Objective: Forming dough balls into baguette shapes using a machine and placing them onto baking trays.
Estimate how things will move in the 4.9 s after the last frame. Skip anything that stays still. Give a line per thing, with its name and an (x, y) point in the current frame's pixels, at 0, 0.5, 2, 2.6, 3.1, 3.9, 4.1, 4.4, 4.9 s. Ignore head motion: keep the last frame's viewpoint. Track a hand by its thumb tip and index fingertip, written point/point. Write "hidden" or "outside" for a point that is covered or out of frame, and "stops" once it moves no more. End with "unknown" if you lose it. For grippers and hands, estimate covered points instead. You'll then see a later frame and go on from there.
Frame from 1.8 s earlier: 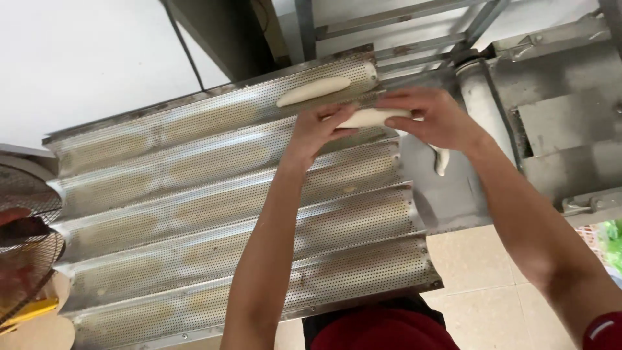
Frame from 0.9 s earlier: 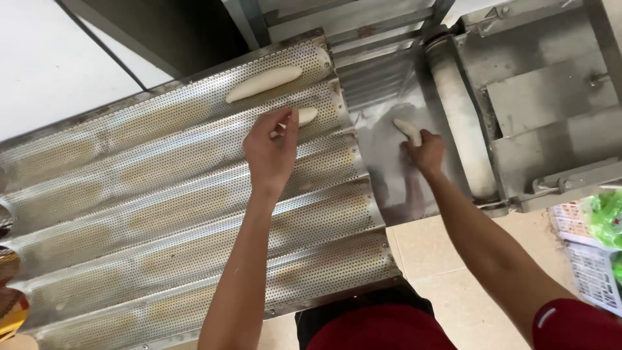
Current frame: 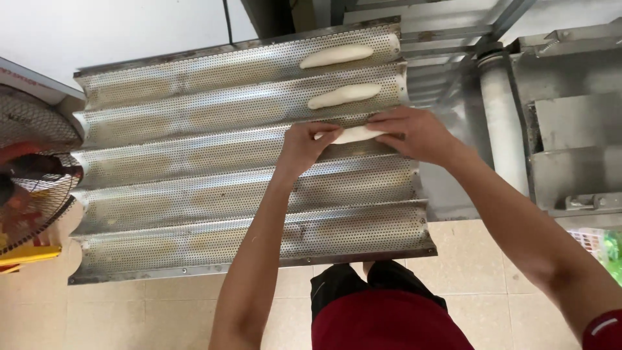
left hand: (341, 134)/(340, 130) (334, 141)/(330, 133) outside outside outside outside outside outside outside
right hand: (381, 141)/(370, 121) (398, 146)/(383, 132) outside outside outside outside outside outside outside

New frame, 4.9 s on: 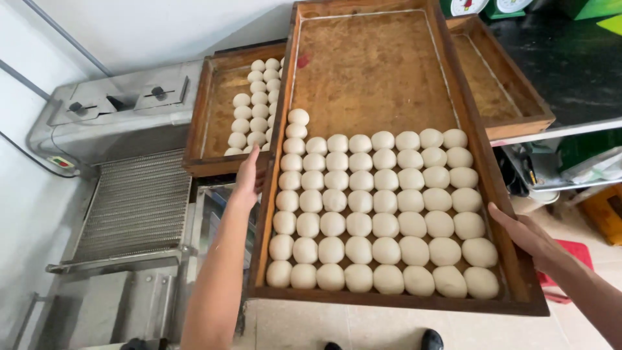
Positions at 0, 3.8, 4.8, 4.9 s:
wooden tray of dough balls: (377, 151) (317, 92) (297, 71) (297, 71)
left hand: (256, 147)/(263, 154) (183, 68)/(179, 73) (170, 107)/(169, 106) (170, 106)/(169, 104)
right hand: (490, 206)/(486, 218) (385, 31)/(388, 31) (269, 34)/(276, 26) (270, 33)/(276, 25)

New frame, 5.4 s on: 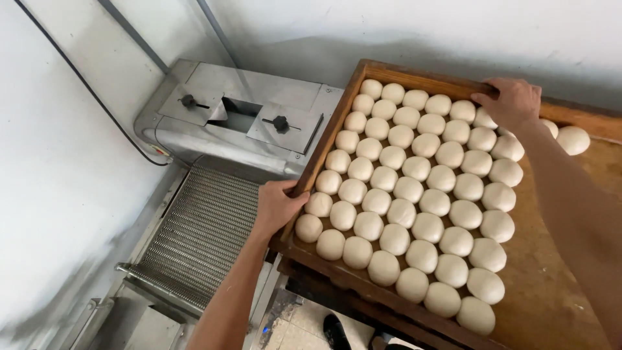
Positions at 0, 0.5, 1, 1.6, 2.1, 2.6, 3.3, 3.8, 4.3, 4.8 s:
round dough ball: (572, 140) (572, 140) (562, 142) (504, 127) (224, 113) hidden hidden hidden hidden hidden
round dough ball: (309, 228) (312, 218) (319, 223) (264, 206) (217, 190) (226, 157) (226, 126) (215, 123) hidden hidden
round dough ball: (330, 244) (330, 244) (330, 244) (328, 241) (239, 171) (222, 133) hidden hidden hidden hidden
round dough ball: (318, 204) (318, 204) (318, 204) (318, 204) (318, 204) (318, 204) (318, 204) (318, 204) (306, 198) (292, 192)
round dough ball: (328, 182) (328, 182) (328, 182) (328, 182) (328, 182) (328, 182) (328, 182) (328, 182) (328, 182) (336, 167)
left hand: (308, 193)/(304, 181) (315, 214)/(301, 219) (324, 225)/(309, 212) (341, 245)/(314, 225) (240, 179)/(242, 173) (210, 137)/(228, 136) (206, 140)/(228, 127) (274, 156)/(281, 155) (315, 217)/(315, 204) (289, 172)/(296, 176)
right hand: (473, 97)/(485, 84) (527, 125)/(538, 119) (549, 138)/(566, 131) (509, 120)/(501, 120) (253, 120)/(253, 100) (222, 123)/(224, 117) (217, 130)/(222, 119) (279, 93)/(279, 85) (351, 148)/(352, 133) (337, 181)/(338, 162)

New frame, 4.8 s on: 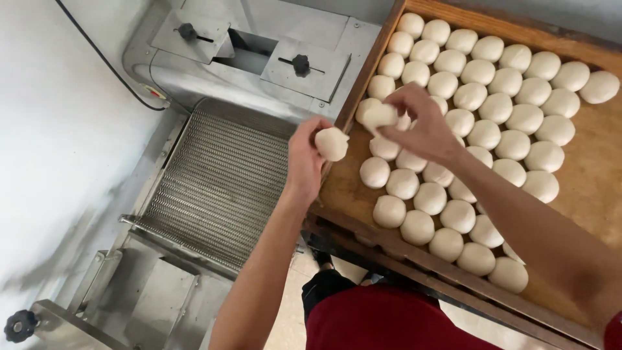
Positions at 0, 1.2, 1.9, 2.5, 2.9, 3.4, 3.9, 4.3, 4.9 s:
round dough ball: (331, 144) (248, 133) (257, 98) (238, 63) hidden hidden hidden hidden hidden
round dough ball: (379, 117) (243, 106) (236, 59) hidden hidden hidden hidden hidden hidden
round dough ball: (366, 109) (252, 65) hidden hidden hidden hidden hidden hidden hidden
left hand: (332, 120)/(338, 126) (225, 101)/(244, 96) (221, 89)/(249, 73) (217, 115)/(237, 101) (146, 206)/(161, 188) outside outside outside outside
right hand: (382, 133)/(385, 110) (238, 56)/(240, 42) (241, 43)/(242, 39) (247, 45)/(254, 39) (279, 107)/(274, 95) outside outside outside outside

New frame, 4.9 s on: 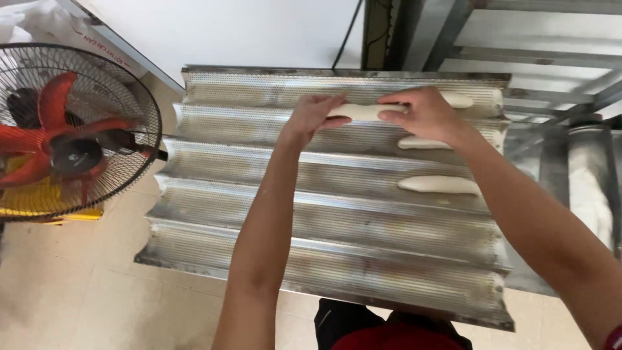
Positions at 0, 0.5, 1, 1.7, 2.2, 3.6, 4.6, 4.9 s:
shaped dough log: (365, 112) (327, 99) stops
shaped dough log: hidden hidden (514, 215) (470, 157) (335, 137) (327, 136) stops
shaped dough log: hidden hidden hidden hidden hidden (442, 182) (325, 175) (325, 175)
shaped dough log: hidden hidden hidden hidden hidden hidden (533, 214) (548, 210)
left hand: (346, 94)/(348, 103) (313, 78)/(301, 82) (493, 144)/(488, 142) (448, 134)/(441, 129) (315, 124)/(315, 129) (421, 165)/(426, 167) (443, 172)/(430, 172) (502, 193)/(489, 190)
right hand: (383, 118)/(380, 103) (468, 81)/(464, 74) (510, 224)/(528, 217) (484, 154)/(469, 160) (348, 145)/(346, 129) (451, 195)/(446, 171) (528, 230)/(545, 222) (546, 213)/(548, 211)

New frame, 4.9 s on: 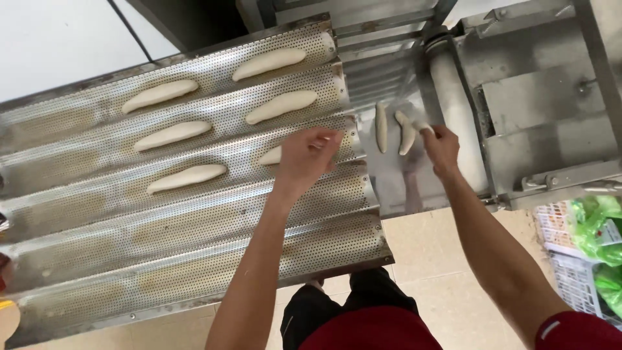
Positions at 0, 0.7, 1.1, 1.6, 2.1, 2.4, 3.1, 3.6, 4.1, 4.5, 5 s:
shaped dough log: (424, 128) (304, 199) (302, 199) (302, 199) (302, 199) (302, 199) (302, 199) (302, 199) (302, 199) (302, 199) hidden
shaped dough log: (405, 132) (405, 132) (408, 131) (408, 118) (330, 238) (322, 235) (316, 244) stops
shaped dough log: (381, 127) (381, 127) (381, 127) (381, 127) (381, 127) (381, 127) (386, 119) (243, 94) (25, 130) (18, 130) (18, 130)
left hand: (338, 136)/(337, 135) (287, 192)/(287, 189) (295, 184)/(281, 184) (353, 171)/(349, 163) (303, 245)/(302, 236) (295, 253)/(279, 245) (297, 168)/(297, 163) (207, 96)/(220, 80) (10, 123)/(19, 124) outside (437, 164)/(440, 152)
right hand: (423, 132)/(426, 129) (331, 198)/(324, 181) (410, 137)/(419, 133) (421, 126)/(416, 116) (343, 260)/(333, 233) (358, 236)/(349, 220) (392, 119)/(387, 118) (258, 84)/(261, 94) (38, 135)/(43, 121) (73, 103)/(76, 91) (532, 161)/(531, 139)

